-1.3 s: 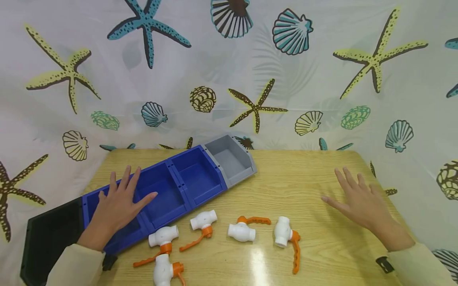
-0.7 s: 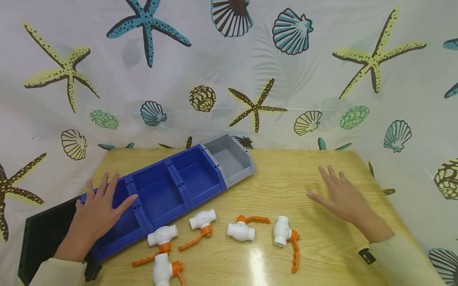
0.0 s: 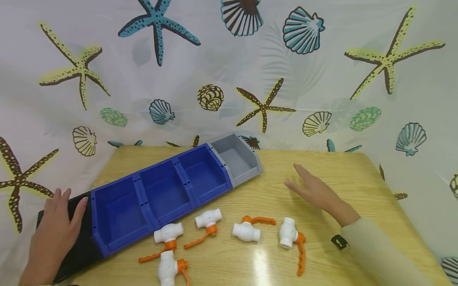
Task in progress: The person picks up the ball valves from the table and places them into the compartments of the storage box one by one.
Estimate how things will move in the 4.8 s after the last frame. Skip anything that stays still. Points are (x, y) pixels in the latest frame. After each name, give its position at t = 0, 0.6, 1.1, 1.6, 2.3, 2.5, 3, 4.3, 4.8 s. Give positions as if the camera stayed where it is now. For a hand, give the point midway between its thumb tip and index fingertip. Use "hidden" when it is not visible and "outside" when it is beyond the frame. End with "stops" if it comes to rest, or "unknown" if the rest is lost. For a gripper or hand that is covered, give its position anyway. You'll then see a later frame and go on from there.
black, blue and gray five-compartment storage box: (164, 192) (164, 192) (164, 192) (164, 191) (168, 189) (171, 189) (178, 186) (207, 178) (224, 174)
left hand: (86, 194) (56, 213) (42, 224) (39, 224) (47, 217) (53, 214) (68, 203) (113, 172) (136, 159)
right hand: (289, 172) (270, 164) (261, 162) (259, 161) (263, 161) (265, 162) (273, 167) (305, 179) (322, 185)

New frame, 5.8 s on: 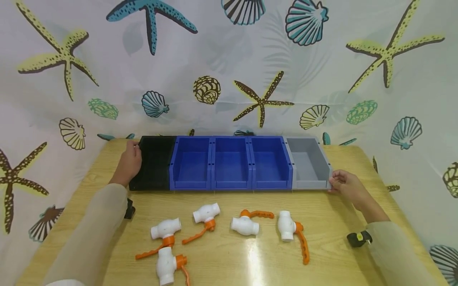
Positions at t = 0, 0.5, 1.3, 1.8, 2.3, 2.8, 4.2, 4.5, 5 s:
black, blue and gray five-compartment storage box: (231, 163) (231, 159) (230, 155) stops
left hand: (144, 144) (145, 140) (147, 136) (147, 135) (147, 136) (147, 136) (146, 144) stops
right hand: (326, 177) (323, 173) (321, 168) (321, 168) (321, 169) (324, 167) (309, 228) (305, 235) (299, 232)

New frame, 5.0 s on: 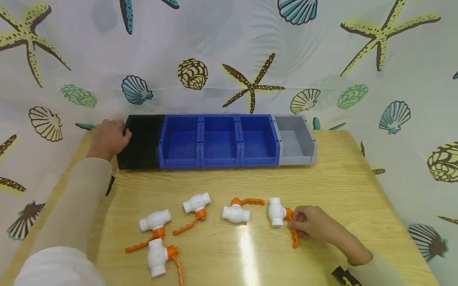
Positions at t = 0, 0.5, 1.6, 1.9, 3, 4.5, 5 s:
white ball valve with orange handle: (280, 213) (279, 213) (279, 212) (280, 209) (297, 184) (299, 149) (299, 138)
right hand: (289, 220) (289, 218) (289, 219) (290, 217) (305, 195) (303, 162) (302, 151)

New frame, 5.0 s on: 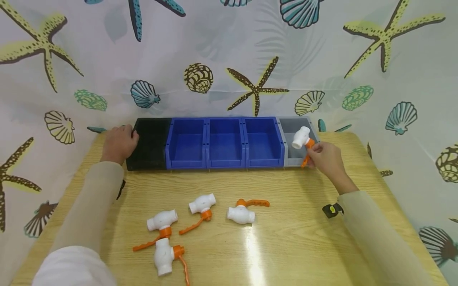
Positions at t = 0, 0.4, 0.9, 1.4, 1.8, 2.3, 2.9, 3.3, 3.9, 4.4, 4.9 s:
white ball valve with orange handle: (303, 140) (300, 135) (298, 132) (295, 134) (294, 135) stops
right hand: (307, 152) (304, 148) (300, 144) (297, 145) (295, 146) stops

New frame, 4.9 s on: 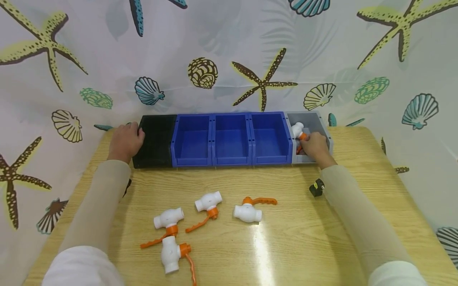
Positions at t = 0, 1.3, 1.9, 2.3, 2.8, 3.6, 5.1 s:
right hand: (301, 145) (300, 144) (283, 171) (273, 186) (265, 198) (265, 202) (266, 208)

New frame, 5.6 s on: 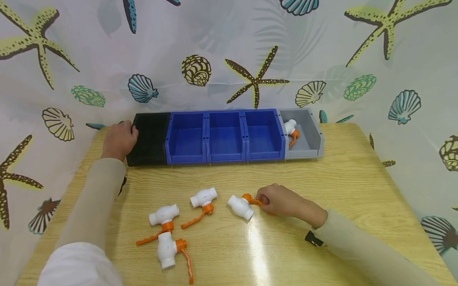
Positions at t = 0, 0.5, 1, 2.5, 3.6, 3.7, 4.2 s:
white ball valve with orange handle: (243, 206) (243, 205) (243, 203) (258, 169) (263, 142) (263, 140) (261, 135)
right hand: (260, 202) (259, 202) (261, 200) (272, 180) (271, 158) (271, 157) (268, 151)

